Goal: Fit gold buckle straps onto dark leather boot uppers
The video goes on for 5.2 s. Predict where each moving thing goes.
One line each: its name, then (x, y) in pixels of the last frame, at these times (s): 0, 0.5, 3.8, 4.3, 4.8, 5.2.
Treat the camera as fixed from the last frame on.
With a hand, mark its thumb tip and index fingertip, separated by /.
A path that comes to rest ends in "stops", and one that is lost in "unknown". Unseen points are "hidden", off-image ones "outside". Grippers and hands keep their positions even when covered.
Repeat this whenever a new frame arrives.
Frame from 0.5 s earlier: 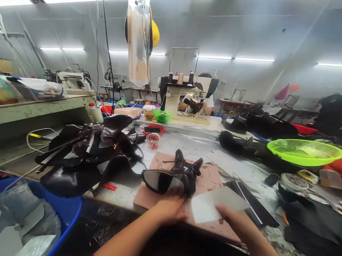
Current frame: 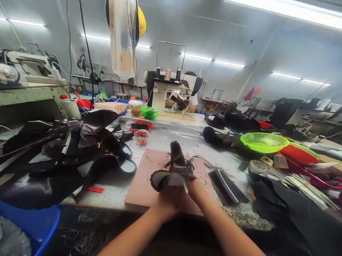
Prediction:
dark leather boot upper: (175, 169) (175, 165) hidden (204, 167) (198, 163) (190, 158)
white insert sheet: (192, 184) (180, 177) hidden hidden hidden hidden
left hand: (183, 204)/(183, 183) (179, 200)/(174, 178) unknown

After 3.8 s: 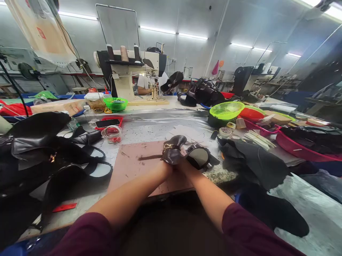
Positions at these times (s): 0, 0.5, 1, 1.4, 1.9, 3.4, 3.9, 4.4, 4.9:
dark leather boot upper: hidden (179, 150) (170, 149) (159, 147) (160, 143) (156, 151) (160, 166) (162, 160) (155, 156)

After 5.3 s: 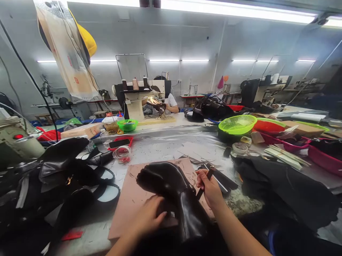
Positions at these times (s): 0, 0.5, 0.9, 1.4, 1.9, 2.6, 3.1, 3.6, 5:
dark leather boot upper: (174, 192) (169, 199) (164, 198) (164, 189) (160, 191) (163, 196) (159, 189) (163, 192) (168, 194)
left hand: (164, 214)/(167, 204) (141, 227)/(147, 214) (163, 221)/(162, 210) (175, 211)/(181, 208) (176, 214)/(181, 215) (173, 215)/(171, 211) (171, 214)/(167, 209) (177, 218)/(171, 214) (185, 225)/(182, 225)
right hand: (201, 171)/(197, 175) (182, 196)/(185, 201) (173, 210)/(169, 211) (177, 211)/(171, 203) (164, 216)/(158, 220) (184, 200)/(177, 201) (175, 214)/(169, 198) (187, 220)/(183, 222) (190, 221)/(192, 225)

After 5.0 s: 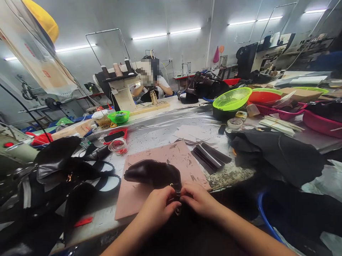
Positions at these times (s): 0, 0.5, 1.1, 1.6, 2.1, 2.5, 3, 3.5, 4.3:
left hand: (177, 202)/(174, 202) (181, 197)/(173, 198) (177, 194)/(171, 194) (179, 196)/(171, 194) (176, 194)/(172, 193) (177, 197)/(172, 193) (175, 189)/(171, 192) (173, 186)/(172, 193) (166, 179)/(163, 185)
right hand: (183, 198)/(184, 201) (183, 209)/(175, 210) (188, 216)/(192, 212) (192, 206)/(188, 211) (178, 201)/(178, 197) (180, 202)/(179, 195) (175, 199)/(175, 195) (174, 190)/(178, 197) (176, 193)/(180, 203)

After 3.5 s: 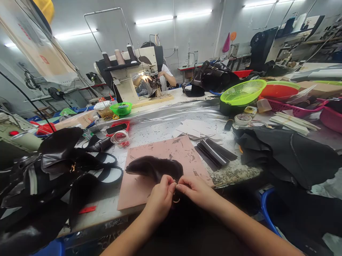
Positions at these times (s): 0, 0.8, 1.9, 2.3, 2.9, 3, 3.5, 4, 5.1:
dark leather boot upper: (161, 171) (163, 171) (126, 119) (137, 138) (155, 173) stops
black strip with white stripe: (213, 152) (213, 152) (208, 145) (203, 142) (175, 185) (175, 186) (172, 190) (171, 188) (146, 197)
left hand: (175, 182)/(174, 188) (168, 174)/(165, 180) (140, 142)/(136, 140) unknown
right hand: (176, 186)/(180, 193) (178, 189)/(182, 199) (208, 152)/(205, 151) (204, 143)/(202, 142) (170, 182)/(169, 185) (170, 183)/(169, 186) (190, 172)/(190, 178) (173, 184)/(166, 183) (166, 161)/(156, 164)

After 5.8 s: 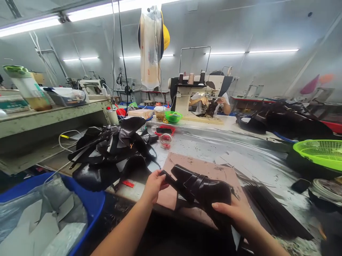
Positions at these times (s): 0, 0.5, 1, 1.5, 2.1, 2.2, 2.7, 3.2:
dark leather boot upper: (206, 193) (205, 193) (209, 193) (208, 189) (210, 189) (209, 188) (211, 187) (212, 186)
black strip with white stripe: (175, 186) (174, 176) hidden hidden hidden hidden hidden hidden
left hand: (167, 175)/(165, 174) (178, 178)/(180, 176) (185, 168)/(184, 172) (186, 164)/(186, 168) (189, 169)/(188, 172) (191, 172)/(189, 175) (205, 181)/(200, 180) (213, 188)/(210, 184)
right hand: (212, 204)/(207, 193) (212, 203)/(207, 195) (214, 212)/(204, 191) (220, 202)/(209, 192) (219, 200)/(210, 190) (219, 199)/(210, 193) (223, 198)/(213, 191) (222, 198)/(213, 191)

